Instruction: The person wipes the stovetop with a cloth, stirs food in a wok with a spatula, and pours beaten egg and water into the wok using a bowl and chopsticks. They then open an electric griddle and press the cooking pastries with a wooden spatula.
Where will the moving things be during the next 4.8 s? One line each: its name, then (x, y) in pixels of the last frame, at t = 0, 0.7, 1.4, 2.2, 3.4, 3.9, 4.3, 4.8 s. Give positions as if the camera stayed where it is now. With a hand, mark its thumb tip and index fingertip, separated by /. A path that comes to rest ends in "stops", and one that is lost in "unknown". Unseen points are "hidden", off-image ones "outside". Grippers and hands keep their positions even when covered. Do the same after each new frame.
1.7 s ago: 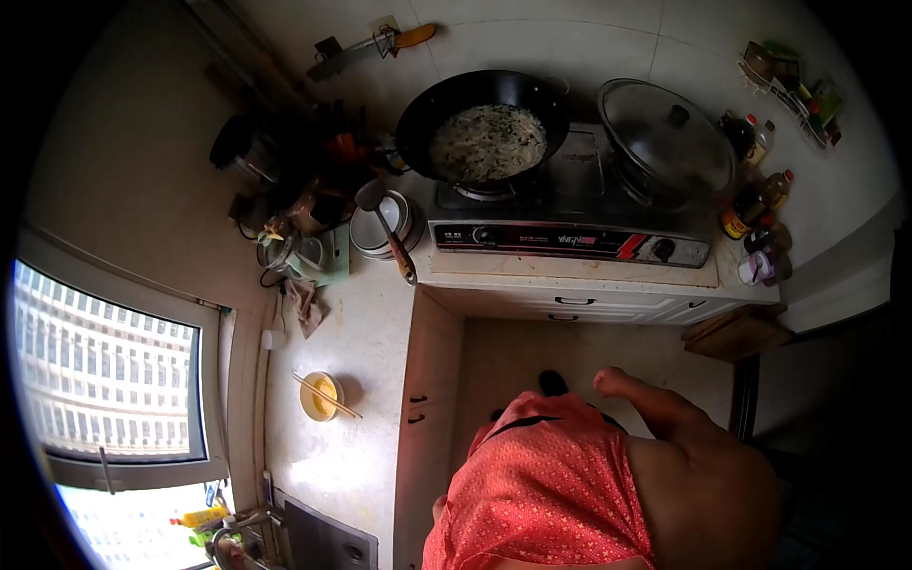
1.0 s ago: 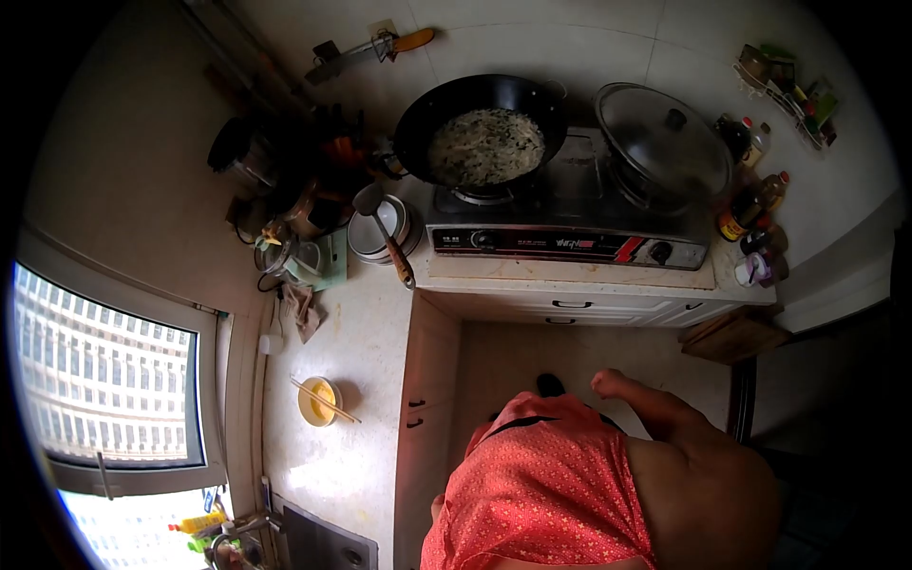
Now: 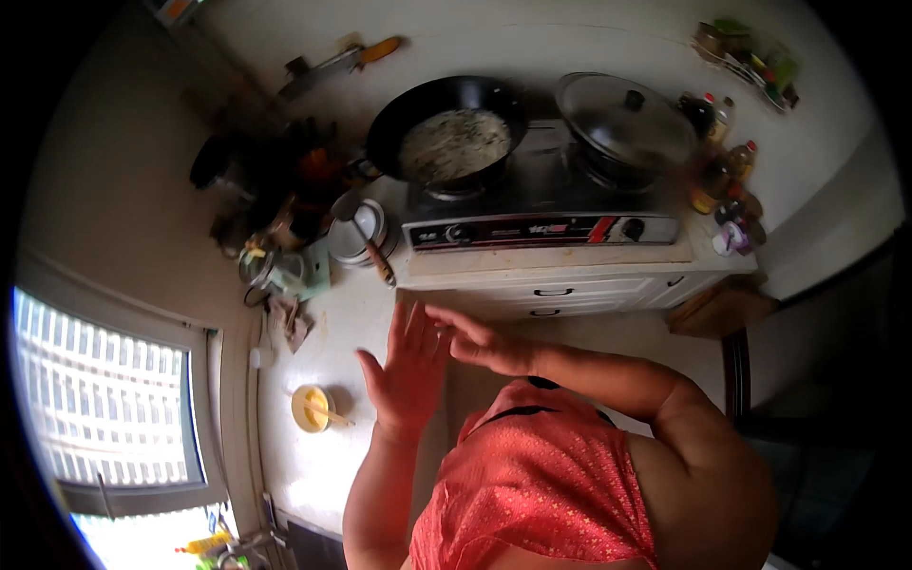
beige cleaning cloth: (291, 323) (291, 323) (291, 323) (291, 323) (291, 323) (309, 323) (414, 350) (523, 199)
left hand: (351, 337)/(408, 293) (340, 371)/(396, 319) (364, 376)/(421, 332) (407, 392)/(433, 363) (353, 485)/(360, 471) (342, 442)/(334, 438) (413, 361)/(412, 355) (418, 347)/(420, 340)
right hand: (457, 327)/(435, 296) (423, 359)/(414, 313) (436, 350)/(433, 334) (442, 372)/(440, 365) (308, 347)/(301, 323) (321, 354)/(315, 349) (425, 373)/(403, 349) (539, 210)/(536, 191)

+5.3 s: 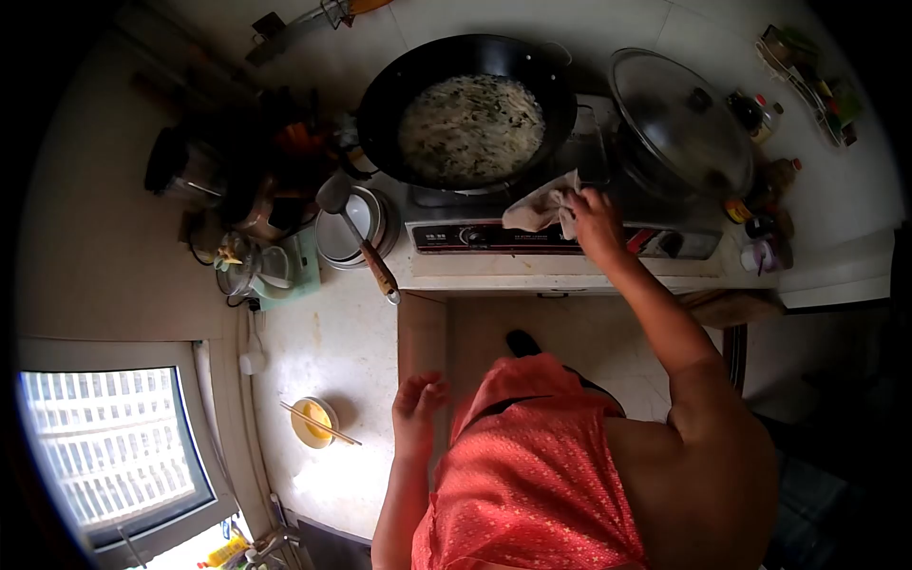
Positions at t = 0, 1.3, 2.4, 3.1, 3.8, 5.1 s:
beige cleaning cloth: (544, 207) (687, 220) (489, 271) (505, 281) (636, 310) (476, 374)
left hand: (432, 389)/(434, 380) (435, 403)/(440, 397) (425, 438)/(427, 431) (424, 431)/(427, 425) (453, 400)/(454, 390) (471, 385)/(472, 370)
right hand: (568, 219)/(559, 202) (707, 242)/(710, 226) (461, 304)/(460, 266) (506, 303)/(496, 287) (645, 303)/(646, 288) (488, 390)/(481, 371)

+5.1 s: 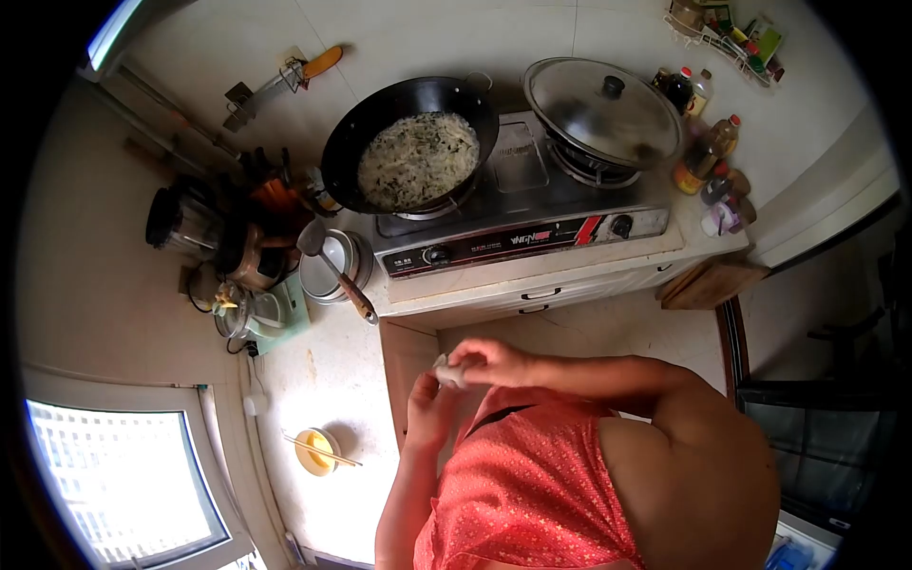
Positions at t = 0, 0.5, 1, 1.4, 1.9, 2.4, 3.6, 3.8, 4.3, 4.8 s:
beige cleaning cloth: (450, 372) (505, 262) (507, 130) (526, 126) (531, 195) (459, 236) (442, 229) (490, 216) (437, 399) (414, 405)
left hand: (448, 383)/(447, 370) (435, 370)/(430, 350) (412, 380)/(411, 372) (415, 388)/(415, 381) (417, 404)/(420, 397) (413, 443)/(412, 436) (412, 442)/(411, 436) (412, 433)/(412, 426) (431, 409)/(421, 390) (394, 412)/(386, 407)
right hand: (461, 381)/(452, 365) (526, 241)/(521, 217) (495, 149)/(497, 130) (509, 164)/(516, 142) (537, 221)/(527, 205) (468, 258)/(452, 247) (465, 245)/(447, 230) (507, 236)/(490, 226) (434, 404)/(419, 401) (443, 402)/(425, 389)

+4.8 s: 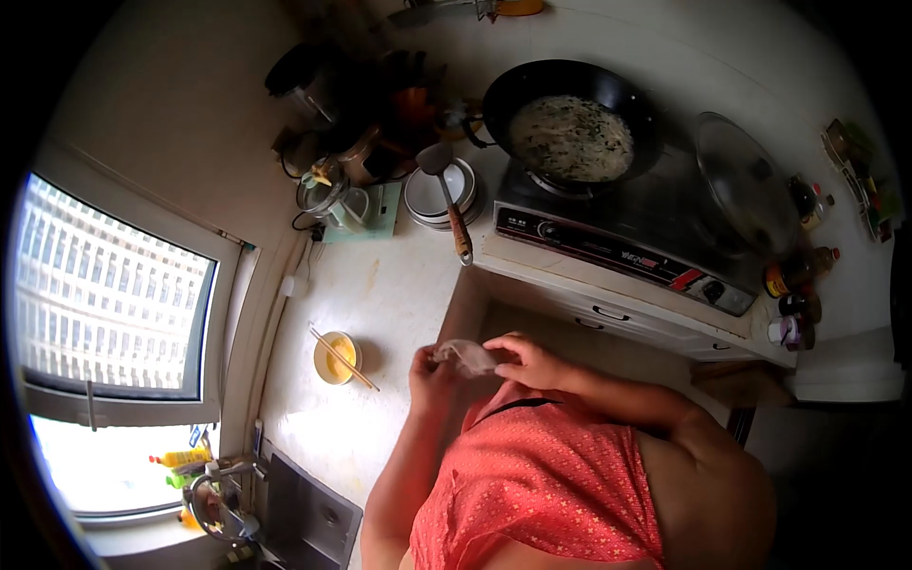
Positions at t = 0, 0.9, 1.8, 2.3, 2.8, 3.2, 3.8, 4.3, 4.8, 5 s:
beige cleaning cloth: (467, 358) (427, 265) stops
left hand: (446, 355)/(439, 347) (476, 392)/(474, 378) (472, 403)/(470, 392) stops
right hand: (502, 367)/(491, 348) (532, 370)/(526, 361) (517, 384)/(511, 372) (518, 388)/(512, 375) stops

